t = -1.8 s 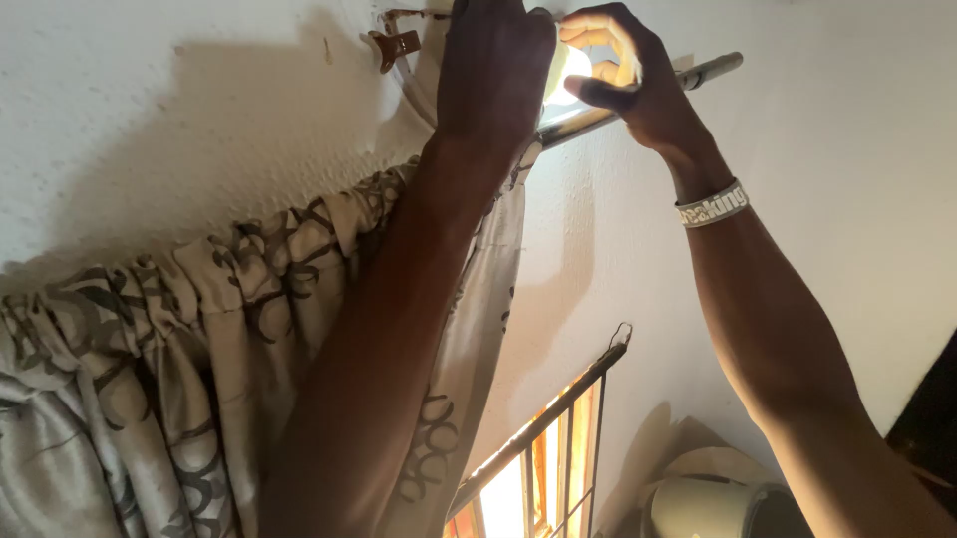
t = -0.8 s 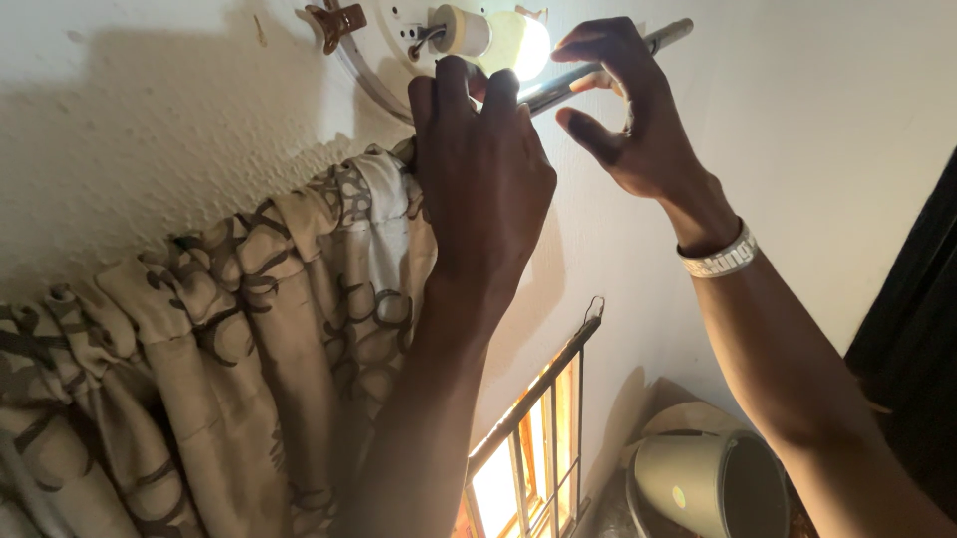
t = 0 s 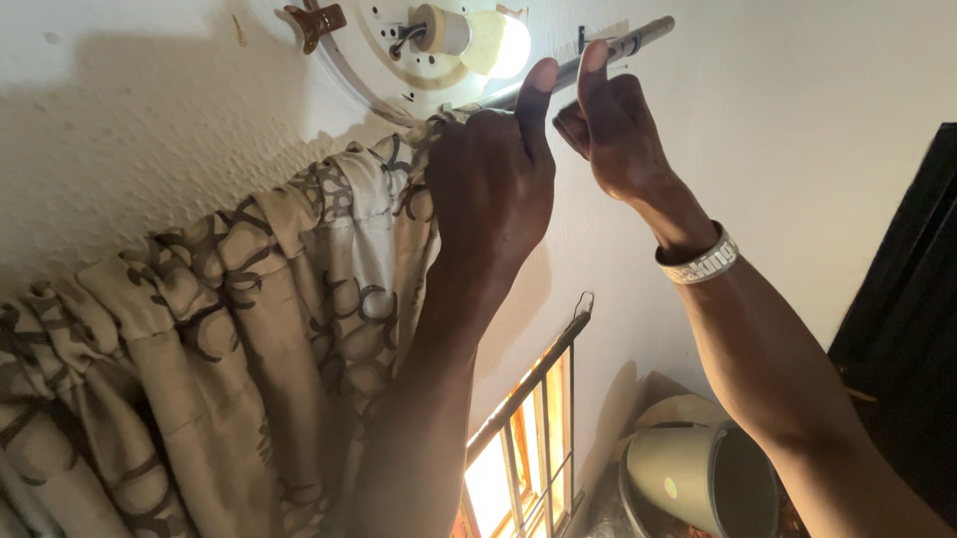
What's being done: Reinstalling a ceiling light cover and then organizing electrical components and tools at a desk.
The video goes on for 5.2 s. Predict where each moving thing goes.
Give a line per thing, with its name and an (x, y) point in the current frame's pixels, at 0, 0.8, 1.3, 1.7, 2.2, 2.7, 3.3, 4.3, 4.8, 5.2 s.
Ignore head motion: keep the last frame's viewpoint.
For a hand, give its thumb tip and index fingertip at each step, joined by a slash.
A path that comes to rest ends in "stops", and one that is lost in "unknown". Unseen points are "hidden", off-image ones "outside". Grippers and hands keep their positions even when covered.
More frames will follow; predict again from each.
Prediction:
left hand: (539, 91)/(518, 152) (558, 121)/(561, 101) (582, 177)/(559, 208) (597, 247)/(574, 260) (601, 334)/(587, 349) (619, 434)/(603, 440) outside outside outside outside
right hand: (598, 49)/(621, 135) (604, 78)/(602, 167) (613, 167)/(602, 187) (624, 241)/(618, 246) (642, 331)/(639, 331) (654, 437)/(654, 437) outside outside outside outside

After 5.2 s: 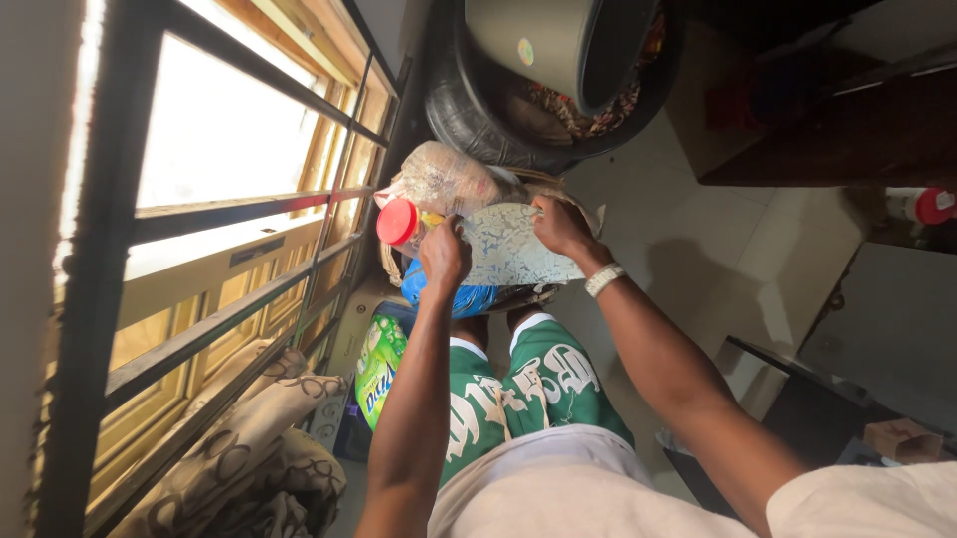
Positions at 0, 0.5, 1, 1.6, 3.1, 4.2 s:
frosted glass light cover: (508, 247) (532, 243) (564, 208) (850, 76) hidden hidden
left hand: (458, 235)/(458, 218) (439, 218)/(447, 199) (405, 181)/(423, 149) outside unknown
right hand: (533, 219)/(536, 210) (587, 225)/(543, 186) (779, 87)/(613, 136) unknown

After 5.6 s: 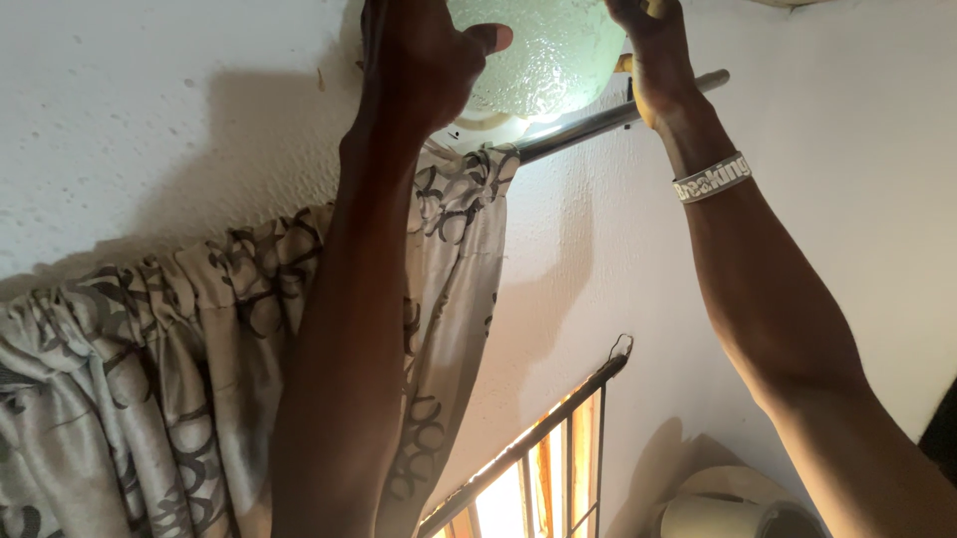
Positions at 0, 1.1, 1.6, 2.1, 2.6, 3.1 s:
frosted glass light cover: (531, 52) (519, 61) (548, 60) (673, 65) (789, 85) (812, 126)
right hand: outside (590, 13)/outside (618, 8)/outside (799, 41)/outside (811, 143)/(761, 104) (848, 151)/(919, 98)

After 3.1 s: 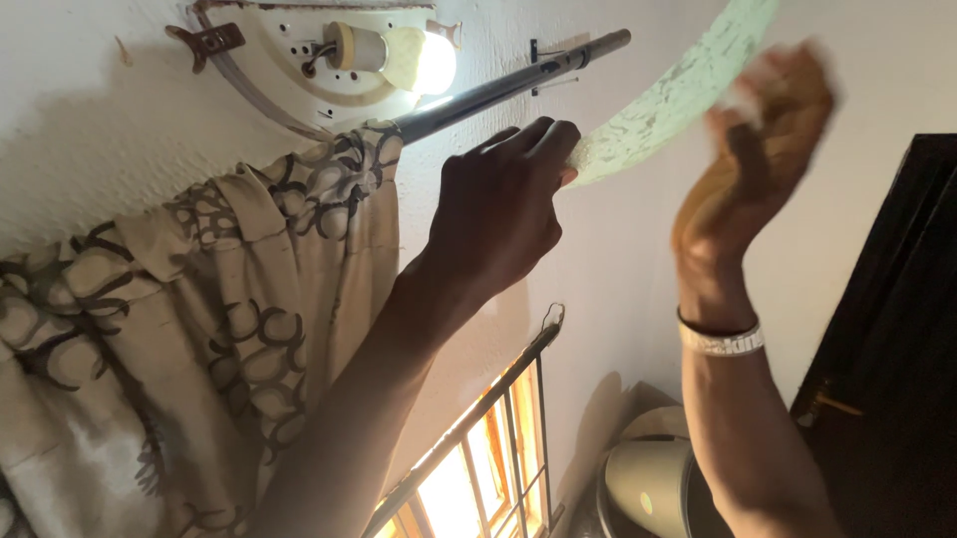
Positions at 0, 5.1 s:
frosted glass light cover: (680, 93) (226, 79)
right hand: (720, 117)/(783, 57) (441, 52)/(437, 45)

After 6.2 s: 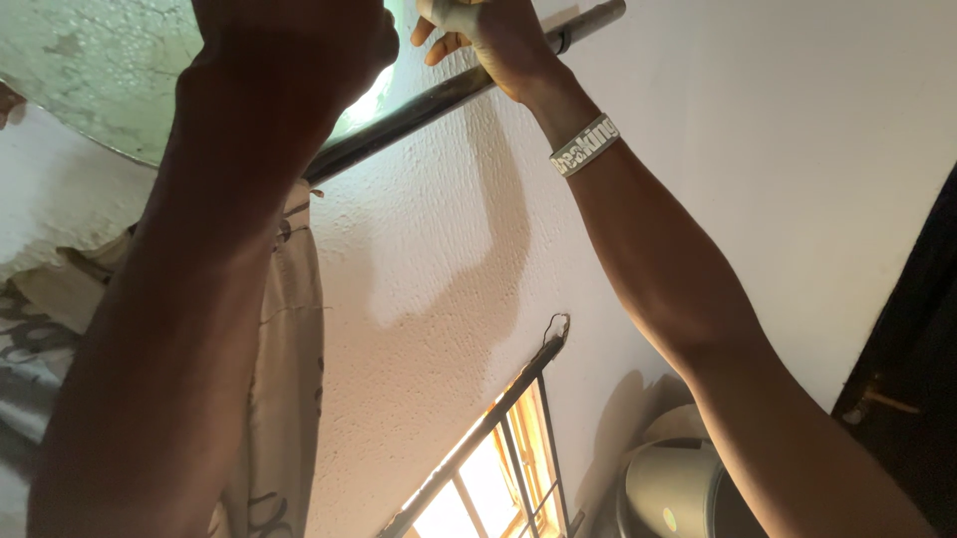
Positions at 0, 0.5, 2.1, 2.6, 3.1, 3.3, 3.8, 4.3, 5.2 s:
frosted glass light cover: (157, 72) (154, 73) (158, 76) (162, 79) (196, 74) (214, 76) (219, 78) (229, 88) (191, 92)
left hand: (340, 19)/(331, 35) outside/(319, 6) unknown
right hand: (421, 6)/(414, 7) (411, 4)/(404, 6) (393, 72)/(404, 39) (391, 90)/(397, 32) (407, 54)/(412, 24) (413, 50)/(420, 25) (413, 73)/(425, 36) (413, 71)/(419, 39) (406, 61)/outside

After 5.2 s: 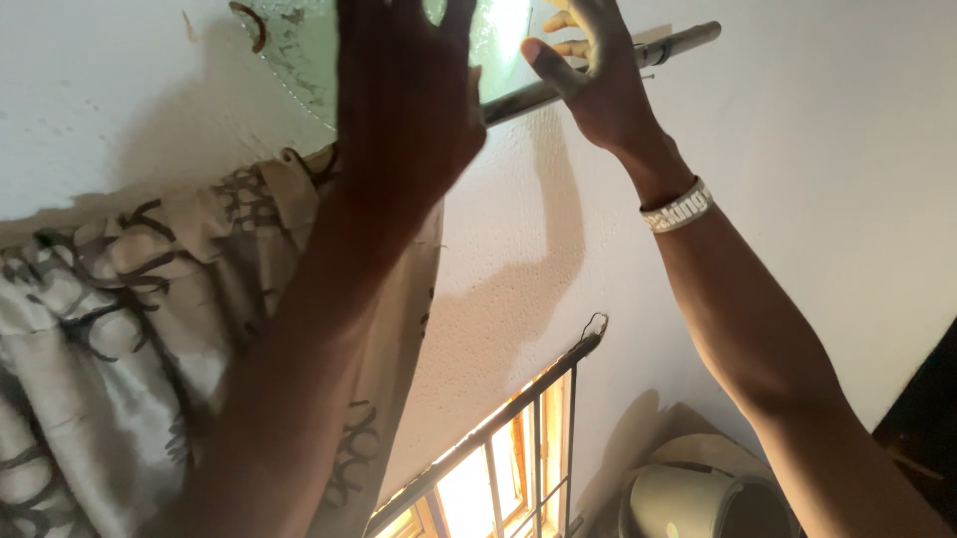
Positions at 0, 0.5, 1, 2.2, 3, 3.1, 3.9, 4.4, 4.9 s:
right hand: (524, 51)/outside (586, 69)/(580, 73) (646, 88)/(646, 172) (726, 328)/(636, 297) (689, 507)/(647, 483) (659, 521)/(634, 498) outside outside outside

